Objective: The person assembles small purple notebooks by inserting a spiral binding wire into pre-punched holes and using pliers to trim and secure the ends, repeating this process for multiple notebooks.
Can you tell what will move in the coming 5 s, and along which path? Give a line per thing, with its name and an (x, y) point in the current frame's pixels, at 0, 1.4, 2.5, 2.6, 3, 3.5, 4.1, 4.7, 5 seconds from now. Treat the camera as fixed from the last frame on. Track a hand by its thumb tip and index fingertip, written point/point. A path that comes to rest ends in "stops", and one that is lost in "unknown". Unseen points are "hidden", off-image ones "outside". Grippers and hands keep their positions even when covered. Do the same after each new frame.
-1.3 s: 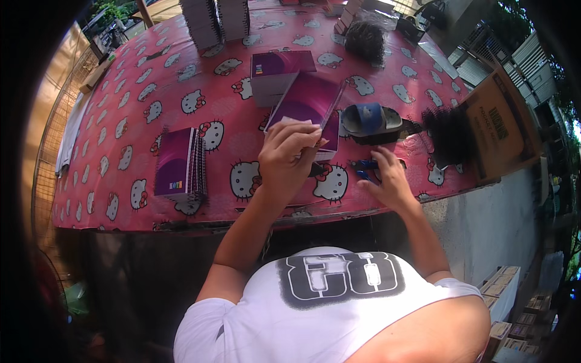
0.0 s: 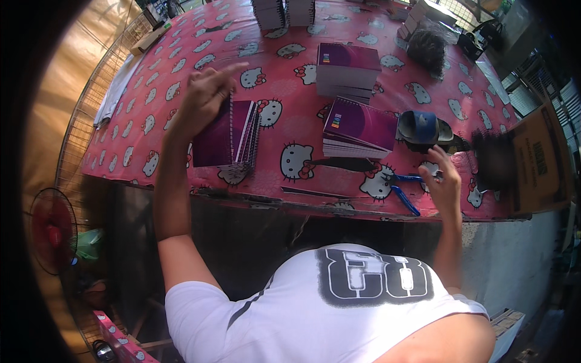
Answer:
purple notebook: (216, 138) (233, 127) stops
purple notebook: (360, 124) (365, 125) (374, 122) (374, 121) (372, 121) (371, 122) (368, 119) (382, 120) (381, 123)
blue slide sandal: (424, 128) (424, 128) (424, 128) (424, 128) (424, 128) (424, 128) (424, 128) (417, 107) (447, 101)
black spiral binding wire: hidden (407, 135) (404, 116) (404, 114) (396, 112) (393, 113) (393, 115) (400, 118) (396, 118)
left hand: (231, 82)/(241, 65) (379, 107)/(379, 100) (386, 111)/(381, 100) (387, 112)/(383, 100) (383, 115)/(381, 103) (381, 116)/(381, 104) (378, 116)/(380, 104) (392, 125)/(392, 97) (390, 120)/(386, 91)
right hand: (420, 168)/(431, 150) (416, 141)/(417, 131) (407, 123)/(406, 113) (407, 123)/(403, 116) (400, 117)/(406, 106) (398, 117)/(405, 111) (419, 111)/(422, 99) (421, 124)/(420, 99) (424, 119)/(423, 101)

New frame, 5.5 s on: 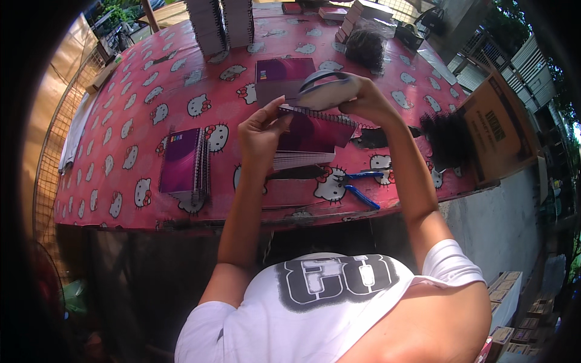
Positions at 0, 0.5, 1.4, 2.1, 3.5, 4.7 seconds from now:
purple notebook: (310, 129) (315, 131) (299, 129) (178, 159) stops
purple notebook: hidden hidden (313, 138) (313, 138) (314, 128) (308, 125)
blue slide sandal: (327, 92) (383, 107) (385, 121) stops
blue-handled pliers: (358, 184) (358, 184) (330, 172) (361, 182) stops
black spiral binding wire: (318, 113) (327, 121) (319, 129) (164, 150) hidden hidden
black spiral binding wire: hidden hidden hidden hidden (344, 121) (329, 114)
left hand: (290, 116)/(281, 94) (296, 114)/(291, 99) (307, 147)/(305, 145) (156, 172)/(155, 170) (325, 125)/(324, 116) (320, 119)/(317, 106)
right hand: (340, 106)/(333, 83) (390, 122)/(399, 109) (337, 169)/(324, 171) (402, 127)/(416, 117) (351, 128)/(352, 118) (334, 115)/(342, 107)

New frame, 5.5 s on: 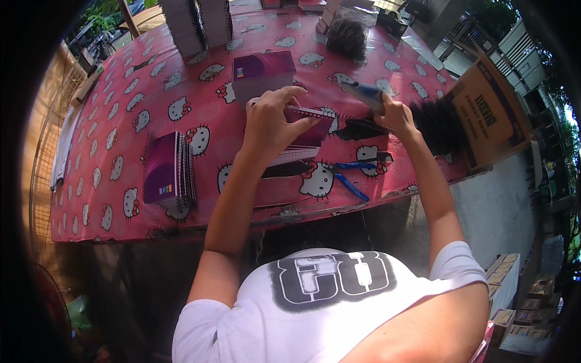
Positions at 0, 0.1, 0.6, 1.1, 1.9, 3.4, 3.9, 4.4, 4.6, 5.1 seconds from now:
purple notebook: (298, 125) (299, 125) (300, 126) (299, 120) (260, 111) (161, 172) (160, 166) stops
purple notebook: hidden hidden hidden (278, 132) (278, 132) (278, 132) (278, 132) (290, 129) (290, 125) (288, 131)
blue slide sandal: (367, 95) (386, 80) (378, 88) (325, 88) (366, 107) stops
black spiral binding wire: (318, 113) (319, 115) (319, 116) (308, 108) (280, 89) (181, 165) hidden hidden hidden hidden
black spiral binding wire: hidden hidden hidden hidden hidden hidden hidden (396, 113) (363, 113) (329, 120)
left hand: (313, 116)/(304, 98) (315, 122)/(300, 108) (313, 122)/(301, 107) (291, 110)/(276, 94) (273, 108)/(265, 100) (172, 134)/(176, 124) (186, 129)/(193, 109) (301, 112)/(299, 108) (295, 114)/(294, 106) (300, 122)/(295, 109)
right hand: (380, 119)/(382, 99) (370, 100)/(369, 76) (364, 107)/(359, 86) (336, 98)/(328, 79) (359, 151)/(374, 124) (397, 120)/(404, 111) (418, 116)/(424, 114) (396, 110)/(399, 103) (362, 120)/(364, 109) (330, 124)/(331, 113)

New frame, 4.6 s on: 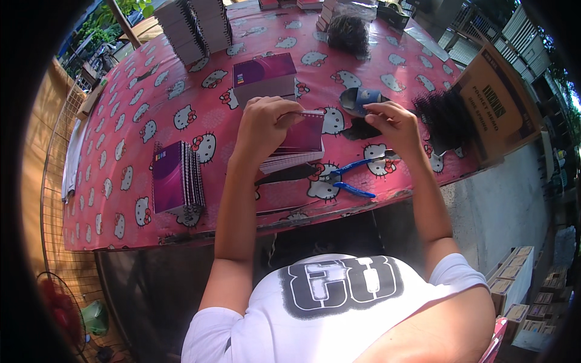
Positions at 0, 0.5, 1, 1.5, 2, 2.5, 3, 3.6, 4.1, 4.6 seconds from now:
purple notebook: (292, 130) (291, 137) (289, 134) (287, 134) (292, 139) (301, 133) (306, 131) (306, 134) (294, 118) (283, 128)
blue slide sandal: (368, 103) (368, 103) (368, 103) (368, 103) (368, 103) (379, 73) (363, 86) (309, 91) (360, 111) (363, 110)
blue-handled pliers: (350, 178) (350, 178) (350, 178) (350, 178) (350, 178) (350, 178) (350, 178) (350, 178) (350, 178) (335, 162)
black spiral binding wire: (368, 112) (332, 122) (316, 117) (313, 121) (313, 127) (318, 125) (321, 121) (311, 119) (300, 105) (300, 124)
left hand: (298, 117)/(297, 109) (303, 126)/(297, 113) (303, 125)/(298, 112) (303, 128)/(298, 117) (302, 132)/(298, 121) (314, 130)/(303, 110) (309, 126)/(299, 112) (277, 124)/(271, 108) (284, 120)/(273, 113) (295, 147)/(290, 141)
right hand: (367, 118)/(368, 107) (334, 125)/(334, 114) (320, 122)/(328, 110) (312, 123)/(318, 113) (332, 111)/(332, 105) (380, 103)/(380, 85) (353, 112)/(344, 92) (331, 105)/(319, 83) (374, 128)/(381, 107) (334, 174)/(336, 151)

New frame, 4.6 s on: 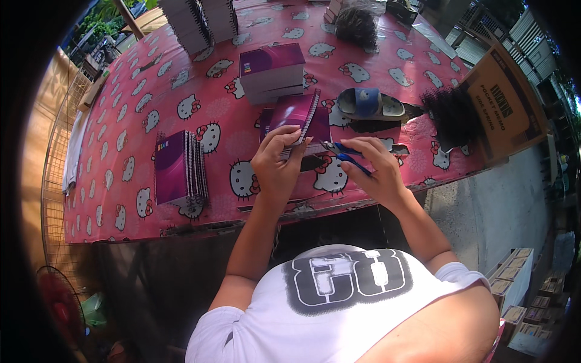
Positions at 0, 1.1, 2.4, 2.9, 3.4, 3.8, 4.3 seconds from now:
purple notebook: (292, 118) (169, 166) stops
purple notebook: (319, 127) (319, 127) (298, 125) (305, 119) stops
blue-handled pliers: (345, 154) (365, 153) (371, 155) stops
black spiral binding wire: (310, 114) (155, 161) hidden hidden hidden hidden hidden
black spiral binding wire: hidden hidden hidden (373, 87) (349, 108) (332, 109) (322, 109)
left hand: (304, 138)/(299, 131) (154, 187)/(149, 191) (307, 113)/(305, 99) (314, 112)/(314, 103) (319, 112)/(317, 106) (318, 112)/(312, 100) (314, 114)/(306, 105)
right hand: (343, 166)/(345, 143) (360, 161)/(372, 139) (427, 109)/(431, 107) (374, 91)/(374, 86) (344, 112)/(343, 99) (338, 113)/(332, 102) (328, 112)/(333, 101)

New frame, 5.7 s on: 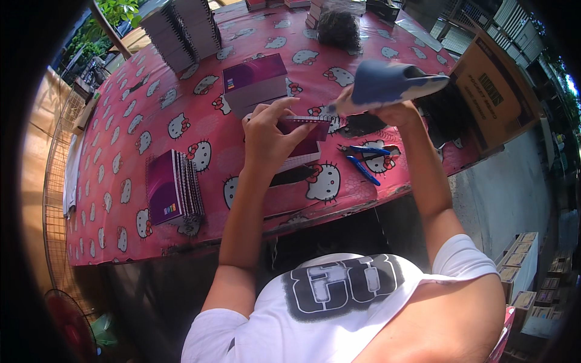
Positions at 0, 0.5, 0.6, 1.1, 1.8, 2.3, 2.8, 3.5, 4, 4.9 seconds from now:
purple notebook: (295, 130) (291, 132) (294, 130) (294, 127) (287, 131) (164, 175) (160, 190) (162, 184) stops
blue slide sandal: (390, 86) (313, 96) (317, 84) (357, 85) (367, 107) stops
blue-handled pliers: (361, 160) (361, 160) (361, 160) (361, 160) (326, 163) (364, 146) (370, 155) (368, 155) (366, 158) (367, 161)
black spiral binding wire: (315, 119) (299, 120) (297, 114) (304, 111) (304, 126) (193, 150) (179, 180) hidden hidden hidden
left hand: (309, 125)/(297, 97) (282, 120)/(271, 105) (276, 120)/(267, 107) (272, 122)/(265, 112) (300, 152)/(294, 143) (161, 169)/(143, 159) (168, 152)/(172, 144) (47, 169)/(41, 156) (146, 153)/(139, 126) (258, 132)/(257, 117)
right hand: (360, 106)/(351, 85) (333, 108)/(319, 91) (330, 105)/(316, 87) (368, 100)/(371, 85) (329, 172)/(326, 147) (358, 156)/(358, 138) (369, 162)/(371, 142) (365, 163)/(370, 143) (364, 165)/(369, 144) (363, 171)/(369, 150)

